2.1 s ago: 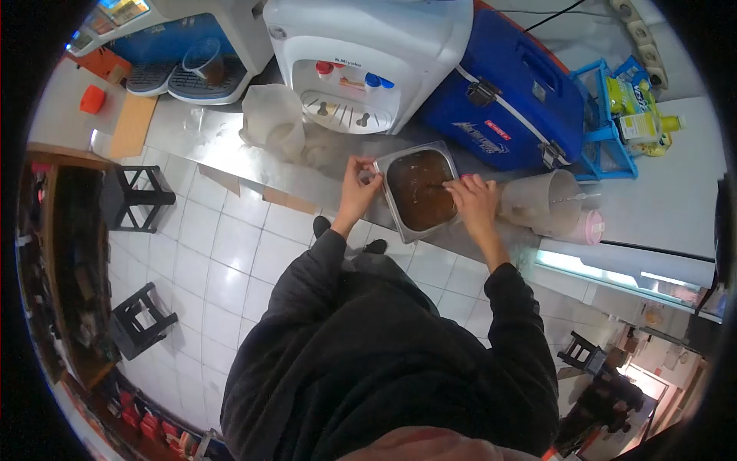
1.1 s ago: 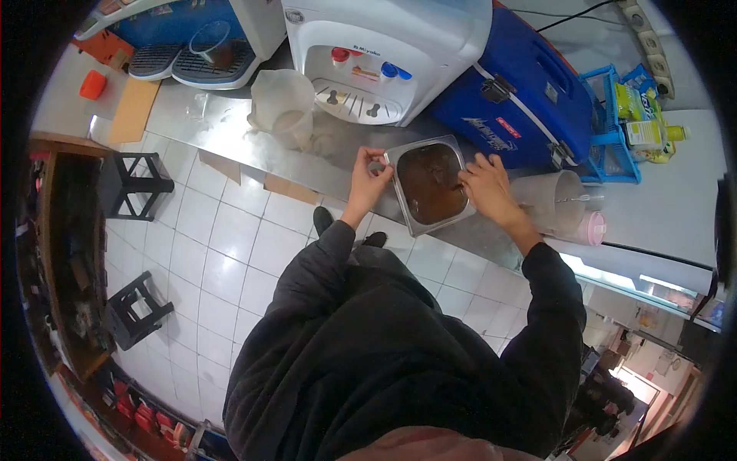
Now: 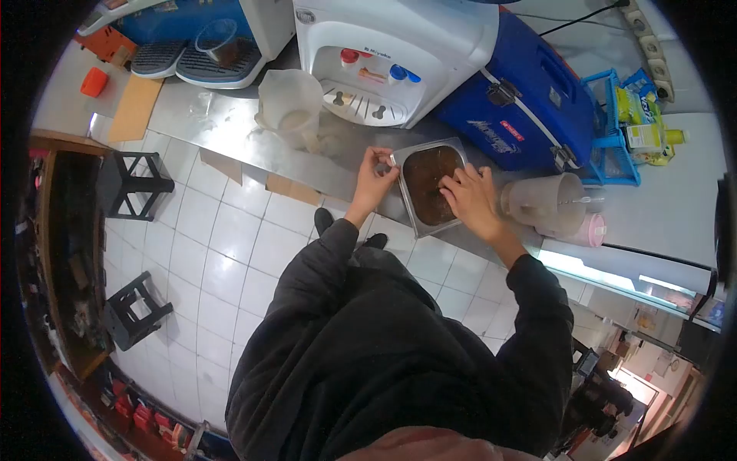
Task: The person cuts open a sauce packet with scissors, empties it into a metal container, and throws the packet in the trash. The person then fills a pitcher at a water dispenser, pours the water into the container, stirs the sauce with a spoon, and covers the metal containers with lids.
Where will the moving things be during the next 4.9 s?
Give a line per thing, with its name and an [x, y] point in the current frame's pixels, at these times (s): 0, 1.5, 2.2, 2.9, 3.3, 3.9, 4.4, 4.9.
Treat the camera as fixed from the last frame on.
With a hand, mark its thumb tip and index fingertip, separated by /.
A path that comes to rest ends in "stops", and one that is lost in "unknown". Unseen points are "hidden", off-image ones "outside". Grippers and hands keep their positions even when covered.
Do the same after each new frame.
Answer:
metal spoon: [438, 190] [455, 180] [450, 200] [450, 191] [449, 187] [447, 183] [449, 192] [453, 198]
left hand: [396, 169]/[389, 153] [397, 168]/[390, 152] [397, 168]/[392, 153] [396, 176]/[390, 159] [394, 198]/[383, 186] [394, 208]/[390, 201] [403, 212]/[394, 207] [399, 161]/[399, 158]
right hand: [449, 193]/[446, 183] [479, 201]/[474, 188] [466, 199]/[467, 197] [462, 198]/[463, 196] [461, 194]/[463, 194] [458, 192]/[457, 190] [462, 196]/[462, 195] [464, 203]/[464, 201]

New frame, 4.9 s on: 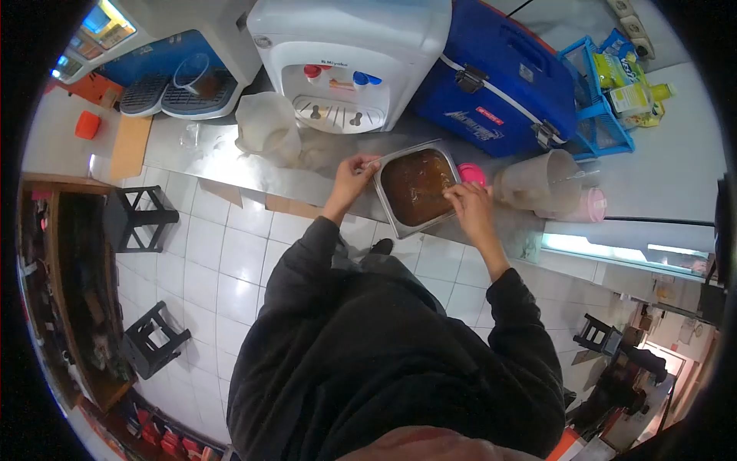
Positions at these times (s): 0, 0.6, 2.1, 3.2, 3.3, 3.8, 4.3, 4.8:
metal spoon: [436, 192] [427, 196] [419, 193] [430, 196] [437, 184] [440, 195] [438, 201] [439, 191]
left hand: [378, 164]/[379, 161] [372, 212]/[370, 210] [358, 173]/[360, 169] [393, 231]/[394, 232] [401, 233]/[401, 233] [381, 172]/[381, 171] [385, 210]/[381, 207] [385, 214]/[381, 210]

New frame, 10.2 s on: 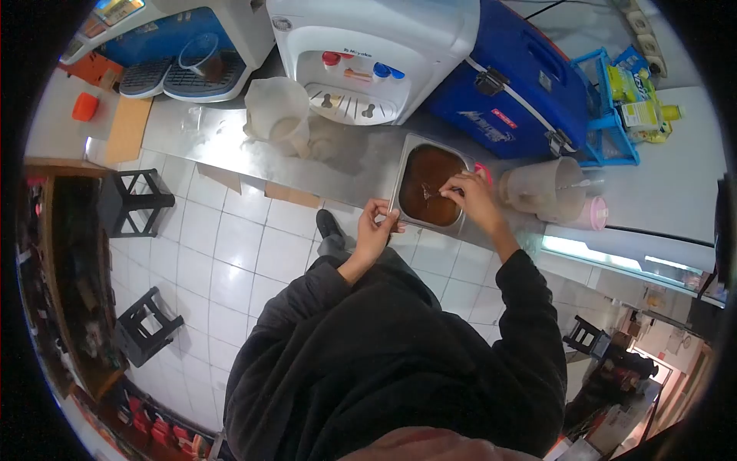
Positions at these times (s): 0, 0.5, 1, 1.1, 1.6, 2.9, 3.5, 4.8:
open metal container of brown sauce: [432, 184] [432, 185] [432, 185] [431, 185] [431, 184] [430, 192] [270, 363] [135, 439]
metal spoon: [435, 192] [437, 176] [434, 189] [432, 189] [435, 158] [458, 186] [281, 343] [125, 430]
left hand: [396, 211]/[391, 207] [395, 210]/[390, 206] [395, 211]/[390, 206] [395, 209]/[390, 206] [395, 211]/[391, 205] [389, 217]/[386, 207] [249, 383]/[248, 366] [147, 450]/[147, 446]
right hand: [449, 187]/[452, 185] [448, 183]/[449, 181] [444, 188]/[446, 186] [448, 183]/[449, 181] [461, 165]/[452, 160] [479, 159]/[460, 156] [269, 337]/[259, 322] [119, 427]/[123, 427]

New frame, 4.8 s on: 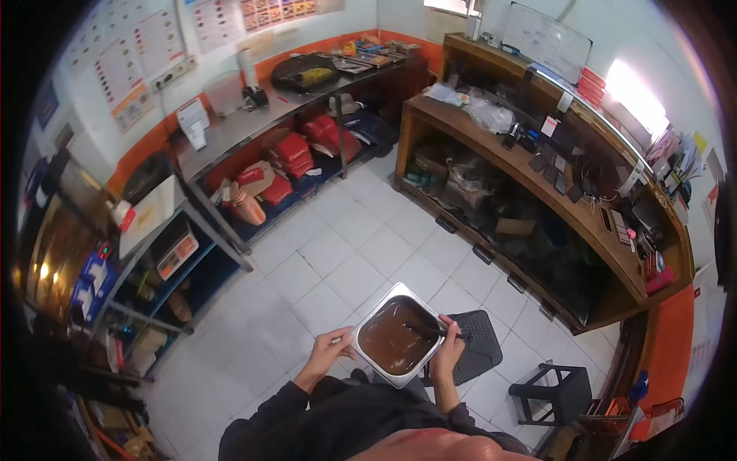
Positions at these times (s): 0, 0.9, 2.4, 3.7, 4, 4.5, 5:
open metal container of brown sauce: [398, 334] [388, 109] [420, 55] [422, 58] [420, 57] [416, 55] [414, 49]
metal spoon: [435, 333] [404, 102] [432, 54] [430, 54] [428, 52] [424, 50] [423, 45]
left hand: [351, 337]/[356, 329] [361, 100]/[366, 105] [406, 47]/[409, 50] [389, 45]/[387, 46] [386, 42]/[384, 44] [383, 40]/[382, 42] [406, 47]/[406, 50]
right hand: [456, 323]/[440, 318] [418, 96]/[411, 100] [433, 52]/[433, 53] [431, 52]/[431, 52] [429, 51]/[429, 51] [424, 48]/[424, 48] [423, 44]/[424, 45]

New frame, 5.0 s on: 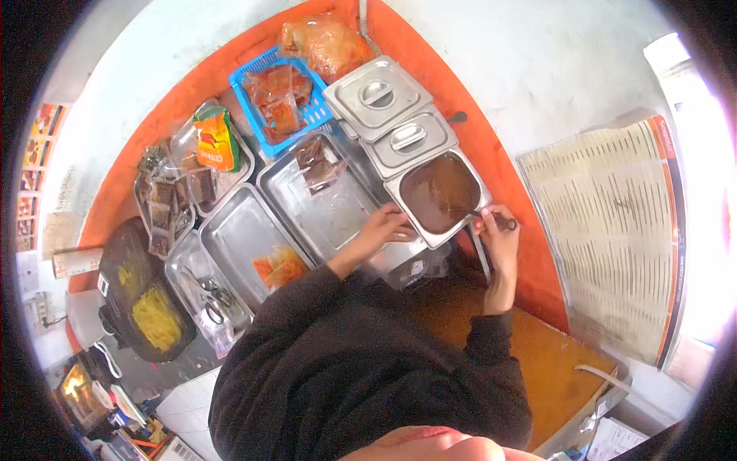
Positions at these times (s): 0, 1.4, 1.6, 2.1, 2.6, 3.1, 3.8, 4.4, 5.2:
metal spoon: [481, 216] [444, 209] [441, 204] [444, 201] [447, 196] [441, 199] [443, 196] [441, 202] [438, 201]
clear packet of brown sauce: [324, 175] [324, 175] [333, 186] [331, 160] [329, 157] [332, 168] [329, 170] [232, 220] [197, 258]
small dark sauce packet: [311, 154] [311, 154] [311, 154] [311, 154] [311, 154] [311, 154] [311, 154] [311, 154] [342, 198]
left hand: [400, 214]/[403, 207] [309, 248]/[306, 231] [308, 209]/[305, 195] [317, 161]/[315, 155] [315, 160]/[317, 152] [318, 171]/[320, 163] [313, 159]/[311, 152] [214, 231]/[208, 228] [334, 203]/[333, 191]
right hand: [486, 211]/[487, 210] [460, 212]/[457, 206] [460, 209]/[458, 206] [464, 209]/[461, 205] [461, 203]/[461, 200] [454, 200]/[452, 196] [458, 202]/[455, 197] [450, 203]/[450, 197] [457, 203]/[454, 199]

